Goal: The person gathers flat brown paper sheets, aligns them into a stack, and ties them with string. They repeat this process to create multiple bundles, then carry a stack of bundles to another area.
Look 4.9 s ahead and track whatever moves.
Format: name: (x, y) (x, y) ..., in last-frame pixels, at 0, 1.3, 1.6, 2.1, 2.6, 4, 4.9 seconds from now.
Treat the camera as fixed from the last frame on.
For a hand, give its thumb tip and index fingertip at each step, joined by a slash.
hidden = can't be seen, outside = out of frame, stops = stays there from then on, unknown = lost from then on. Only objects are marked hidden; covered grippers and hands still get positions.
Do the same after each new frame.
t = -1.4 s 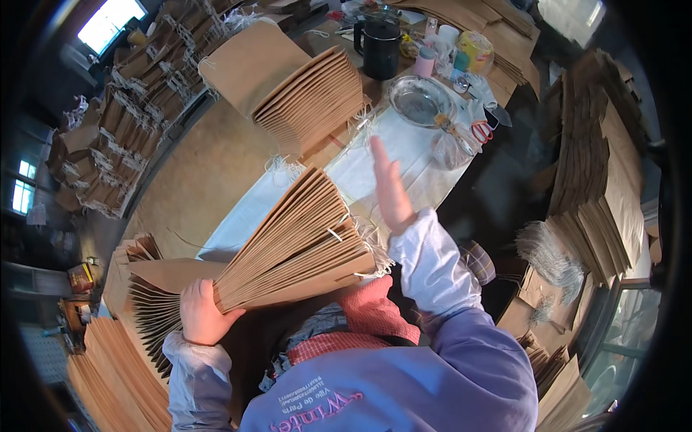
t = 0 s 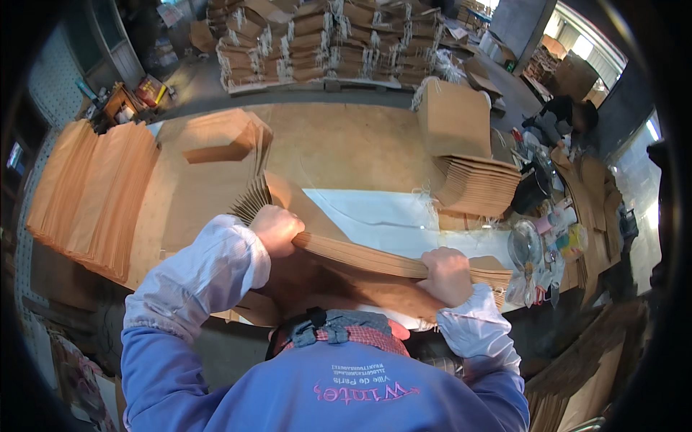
thick stack of brown paper bags: (357, 261) (320, 253) (318, 252) (314, 250) (323, 253) (304, 250) (306, 249)
left hand: (286, 242)/(288, 237) (290, 310)/(266, 260) (244, 279)/(245, 241) (267, 200)/(296, 199) (275, 181)/(297, 183) (251, 284)/(254, 275) (258, 257)/(263, 241)
right hand: (418, 282)/(427, 268) (353, 269)/(361, 248) (354, 272)/(365, 252) (349, 275)/(362, 250) (352, 273)/(365, 249) (355, 269)/(362, 247) (362, 272)/(361, 248)

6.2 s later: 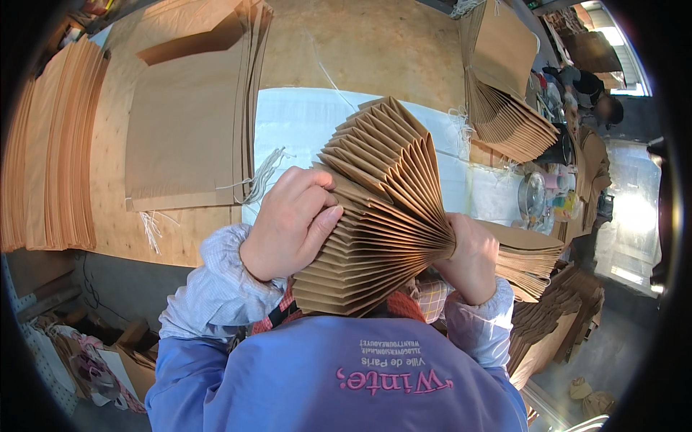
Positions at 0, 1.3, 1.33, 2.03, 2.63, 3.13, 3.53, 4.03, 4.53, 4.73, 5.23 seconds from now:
thick stack of brown paper bags: (389, 216) (391, 221) (391, 222) (432, 243) (385, 192) (329, 186) (322, 197) (361, 197) (402, 201) (434, 243) (387, 242)
thin bunch of brown paper bags: hidden hidden hidden (435, 152) hidden (103, 74) (180, 100) stops
left hand: (339, 212)/(330, 203) (364, 164)/(353, 161) (365, 162)/(353, 159) (407, 251)/(413, 224) (420, 235)/(415, 234) (427, 234)/(420, 232) (427, 237)/(420, 235) (416, 268)/(413, 258) (419, 256)/(412, 250) (413, 255)/(408, 240) (318, 291)/(316, 283)
right hand: (434, 244)/(445, 221) (422, 246)/(445, 221) (423, 246)/(445, 221) (483, 199)/(480, 186) unknown

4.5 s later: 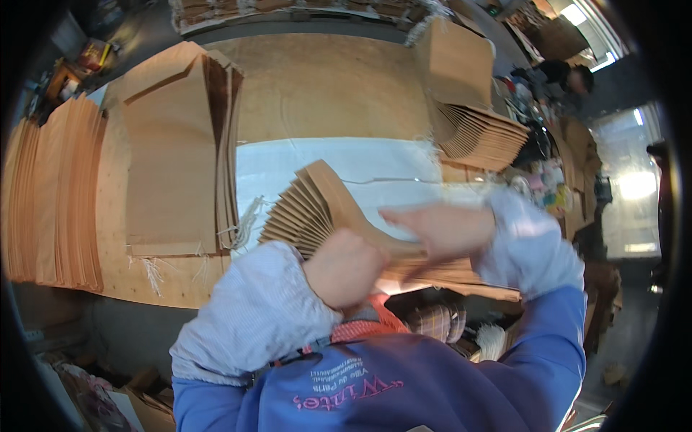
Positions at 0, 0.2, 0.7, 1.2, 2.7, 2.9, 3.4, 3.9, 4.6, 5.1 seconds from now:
thick stack of brown paper bags: (351, 225) (388, 254) (354, 258) (301, 296) (364, 226) (363, 221) (371, 212) (376, 201) (370, 196) (370, 190)
left hand: (375, 272)/(368, 268) (370, 272)/(362, 259) (306, 324)/(305, 317) (340, 227)/(336, 221) (314, 247)/(303, 246) (313, 263)/(310, 265) (304, 235)/(275, 205) (345, 144)/(332, 94) (365, 107)/(349, 91) (356, 116)/(344, 97)
right hand: (392, 258)/(377, 204) (413, 274)/(411, 247) (418, 285)/(417, 271) (399, 354)/(390, 336) (418, 207)/(422, 203) (416, 213)/(420, 209) (428, 214)/(430, 202) (447, 163)/(465, 139) (408, 128)/(418, 102) (407, 126)/(417, 109)

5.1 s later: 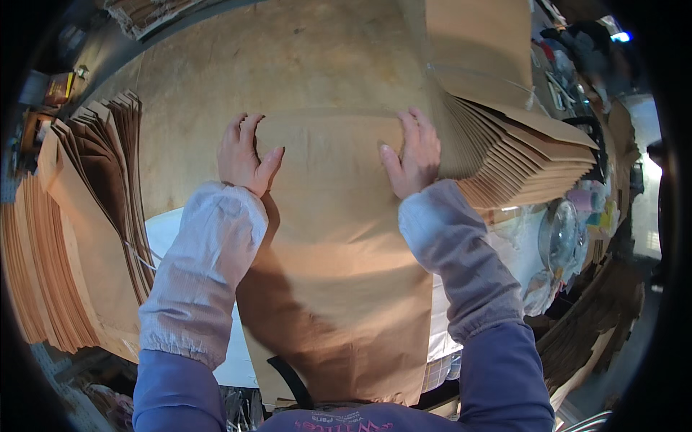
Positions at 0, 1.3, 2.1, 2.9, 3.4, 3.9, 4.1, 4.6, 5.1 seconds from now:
thick stack of brown paper bags: (335, 243) (334, 280) (334, 323) (297, 286) stops
pile of brown paper bags with strings: (99, 211) (99, 211) (99, 211) (117, 221) (137, 224) (138, 214) (127, 229) (125, 232) (144, 217)
left hand: (281, 148)/(258, 116) (237, 299)/(220, 289) (227, 376)/(226, 366) (146, 368)/(142, 359) (103, 300)/(90, 283) (56, 186)/(44, 140) (48, 217)/(49, 179) (51, 244)/(49, 238) (68, 169)/(71, 147)
right hand: (383, 149)/(402, 114) (416, 294)/(433, 272) (335, 387)/(322, 375) (172, 328)/(177, 311) (138, 270)/(149, 245) (86, 175)/(92, 153) (79, 232)/(75, 225) (88, 153)/(87, 143) (85, 131)/(88, 129)

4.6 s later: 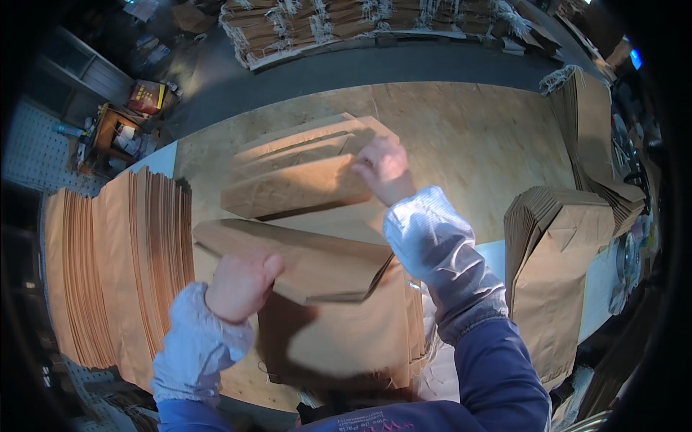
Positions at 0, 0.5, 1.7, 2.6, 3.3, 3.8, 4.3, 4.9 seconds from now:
pile of brown paper bags with strings: (324, 270) (336, 256) (320, 256) (320, 267) (289, 281) (296, 249) (333, 342) (330, 386)
left hand: (270, 277)/(272, 267) (294, 180)/(296, 154) (250, 245)/(252, 249) (250, 258)/(257, 259) (231, 272)/(243, 276) (236, 281)/(257, 273) (321, 373)/(328, 363) (234, 430)/(223, 425)
right hand: (357, 172)/(360, 160) (352, 144)/(356, 144) (386, 257)/(414, 245) (361, 266)/(385, 249) (335, 287)/(358, 274) (314, 270)/(330, 243) (303, 429)/(290, 416) outside

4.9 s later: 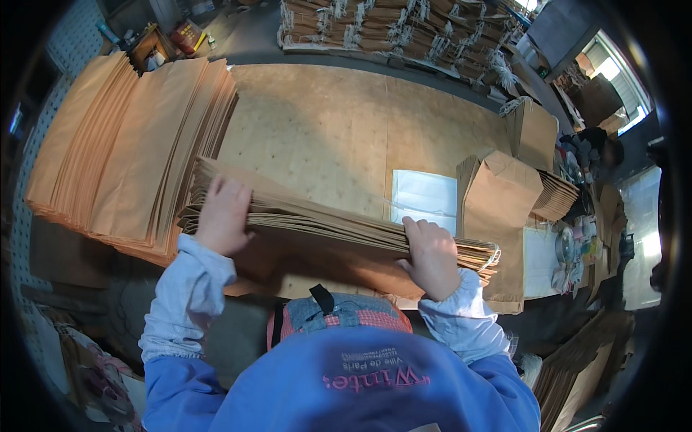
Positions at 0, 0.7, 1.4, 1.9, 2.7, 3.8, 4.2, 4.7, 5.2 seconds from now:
pile of brown paper bags with strings: (330, 232) (335, 241) (334, 221) (342, 210) (370, 193) (375, 185) (374, 186) (377, 184) (381, 183)
left hand: (250, 224)/(255, 198) (246, 227)/(256, 202) (243, 205)/(249, 201) (258, 200)/(266, 181) (261, 193)/(266, 156) (297, 190)/(305, 154) (294, 188)/(302, 156) (294, 190)/(308, 146) (297, 184)/(304, 152)
right hand: (400, 261)/(404, 222) (398, 248)/(401, 219) (397, 227)/(398, 215) (398, 222)/(400, 200) (459, 213)/(480, 185) (457, 181)/(436, 172) (456, 180)/(428, 186) (456, 187)/(435, 187) (457, 199)/(445, 187)

